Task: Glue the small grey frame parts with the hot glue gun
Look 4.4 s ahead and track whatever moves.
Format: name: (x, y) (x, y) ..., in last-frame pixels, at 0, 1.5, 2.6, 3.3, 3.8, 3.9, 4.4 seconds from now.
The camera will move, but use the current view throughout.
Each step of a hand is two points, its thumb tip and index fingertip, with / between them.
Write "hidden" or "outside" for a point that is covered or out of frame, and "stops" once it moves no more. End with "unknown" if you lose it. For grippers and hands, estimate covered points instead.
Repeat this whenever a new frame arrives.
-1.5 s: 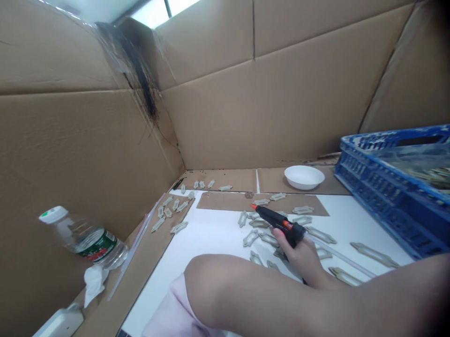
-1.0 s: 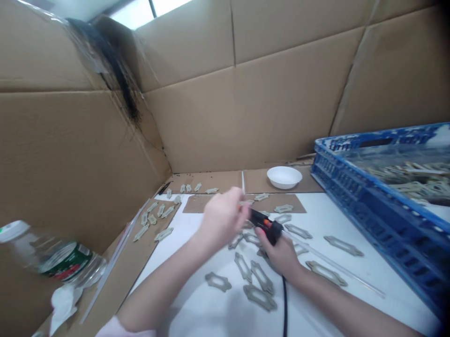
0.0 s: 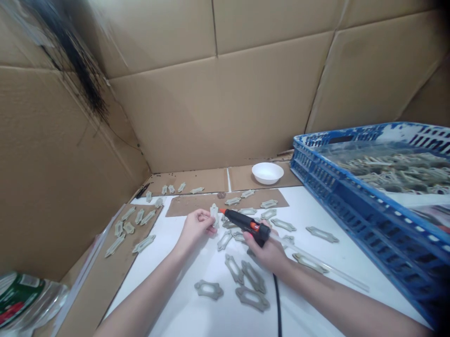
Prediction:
black hot glue gun: (245, 224) (244, 230) (243, 233) (241, 230) (240, 236) (239, 238) (237, 246)
small grey frame part: (214, 215) (215, 218) (216, 217) (212, 215) (193, 224) (199, 229) (197, 229)
left hand: (214, 218)/(212, 218) (219, 221)/(212, 222) (219, 220)/(212, 222) (214, 216)/(209, 216) (194, 227)/(192, 226) (197, 230)/(197, 229) (196, 231)/(196, 230)
right hand: (246, 231)/(251, 236) (244, 238)/(252, 247) (242, 241)/(252, 253) (241, 238)/(249, 247) (240, 244)/(249, 252) (239, 246)/(249, 254) (238, 252)/(249, 262)

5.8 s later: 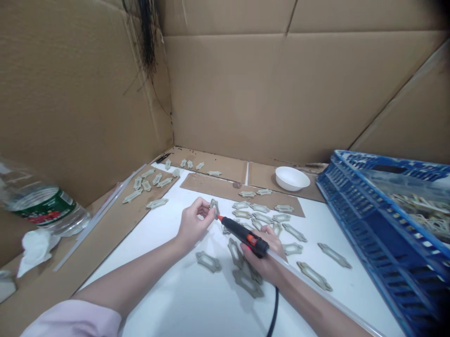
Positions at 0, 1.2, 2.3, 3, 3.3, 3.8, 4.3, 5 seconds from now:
black hot glue gun: (244, 235) (246, 235) (253, 224) (262, 219) stops
small grey frame part: (214, 208) (215, 208) (213, 205) (211, 202) (199, 193) (145, 196) (139, 198) (147, 195)
small grey frame part: (208, 261) (208, 261) (208, 261) (208, 261) (208, 261) (208, 261) (208, 261) (213, 248)
left hand: (215, 210)/(211, 212) (215, 210)/(211, 214) (213, 206)/(209, 209) (212, 201)/(210, 201) (199, 190)/(199, 193) (151, 191)/(140, 197) (147, 186)/(140, 191) (207, 252)/(208, 250)
right hand: (243, 242)/(254, 253) (245, 242)/(256, 254) (251, 231)/(257, 242) (257, 228)/(257, 232) (256, 227)/(257, 231) (254, 228)/(255, 229) (255, 227)/(256, 229) (257, 227)/(260, 229)

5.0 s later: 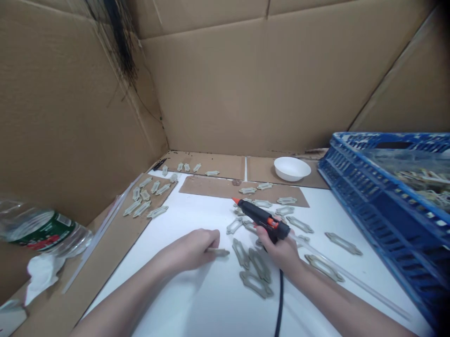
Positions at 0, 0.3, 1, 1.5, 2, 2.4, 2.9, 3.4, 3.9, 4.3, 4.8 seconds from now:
black hot glue gun: (262, 218) (262, 221) (250, 235) (248, 237) (247, 237) (247, 241) (246, 244) (245, 244) (241, 245) (246, 241) (248, 238)
small grey frame part: (218, 252) (221, 228) (216, 220) (216, 223) (217, 223) (217, 224) (218, 225) (217, 224) (210, 212) (209, 210) (212, 213)
left hand: (211, 258)/(212, 256) (219, 231)/(218, 229) (221, 221)/(219, 220) (223, 220)/(219, 222) (223, 223)/(220, 222) (223, 224)/(219, 223) (223, 224)/(219, 223) (222, 224)/(219, 223) (212, 213)/(211, 211) (210, 211)/(208, 217) (213, 215)/(211, 221)
right hand: (260, 227)/(263, 228) (259, 229)/(267, 236) (250, 243)/(258, 248) (248, 245)/(254, 248) (248, 243)/(254, 248) (247, 245)/(253, 248) (250, 248)/(252, 249) (252, 248)/(252, 249) (250, 248)/(245, 245) (248, 248)/(255, 253) (247, 247)/(258, 253)

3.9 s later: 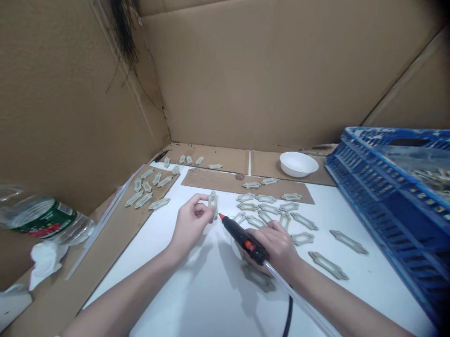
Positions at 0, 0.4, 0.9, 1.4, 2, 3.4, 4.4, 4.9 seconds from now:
black hot glue gun: (244, 239) (250, 236) (251, 232) (250, 232) (251, 231) (267, 212) (275, 208) (273, 207)
small grey frame part: (213, 205) (211, 203) (214, 206) (216, 208) (217, 208) (211, 202) (205, 202) (200, 182)
left hand: (215, 207)/(214, 205) (212, 204)/(211, 211) (216, 209)/(213, 214) (217, 209)/(216, 215) (216, 210)/(216, 216) (211, 202)/(208, 209) (207, 199)/(204, 201) (201, 180)/(197, 184)
right hand: (253, 243)/(248, 239) (251, 243)/(258, 248) (250, 241)/(261, 248) (249, 239)/(262, 247) (250, 240)/(262, 247) (263, 220)/(264, 224) (273, 219)/(268, 216) (270, 217)/(264, 218)

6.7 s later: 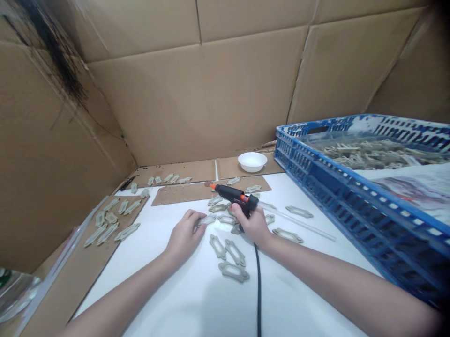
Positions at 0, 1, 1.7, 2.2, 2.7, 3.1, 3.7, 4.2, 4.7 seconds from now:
black hot glue gun: (236, 197) (231, 202) (238, 222) (235, 231) (239, 235) (237, 242) (233, 248) stops
small grey frame part: (207, 221) (191, 209) (193, 213) (192, 217) (196, 220) (198, 223) (200, 228) stops
left hand: (204, 224)/(208, 219) (196, 212)/(194, 212) (198, 218)/(195, 219) (196, 221)/(194, 220) (198, 222)/(196, 211) (198, 226)/(199, 213) (200, 230)/(202, 220) (202, 232)/(203, 222) (202, 233)/(203, 225)
right hand: (233, 206)/(232, 211) (232, 211)/(233, 215) (241, 237)/(245, 227) (239, 245)/(242, 229) (244, 240)/(241, 230) (245, 242)/(238, 236) (243, 246)/(236, 242) (241, 245)/(236, 242) (239, 245)/(238, 244)

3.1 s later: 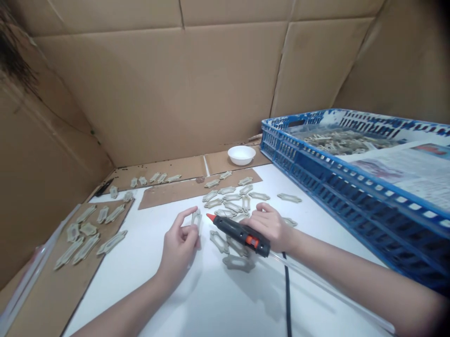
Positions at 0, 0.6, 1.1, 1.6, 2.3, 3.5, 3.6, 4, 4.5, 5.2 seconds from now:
black hot glue gun: (240, 234) (237, 241) (236, 241) (235, 244) (235, 245) (238, 223) (236, 217) (232, 215) stops
small grey frame part: (196, 221) (198, 226) (200, 227) (200, 229) (199, 229) (179, 216) (185, 216) (194, 219) stops
left hand: (198, 224)/(196, 210) (201, 228)/(200, 218) (203, 229)/(201, 220) (203, 230)/(202, 222) (201, 231)/(201, 223) (181, 216)/(184, 219) (188, 216)/(189, 221) (196, 219)/(194, 222) (199, 221)/(194, 226) (200, 222)/(193, 229)
right hand: (249, 233)/(240, 228) (247, 237)/(239, 234) (246, 237)/(239, 235) (243, 236)/(240, 236) (240, 235)/(244, 239) (239, 233)/(242, 234) (239, 225)/(239, 229) (235, 222)/(238, 231) stops

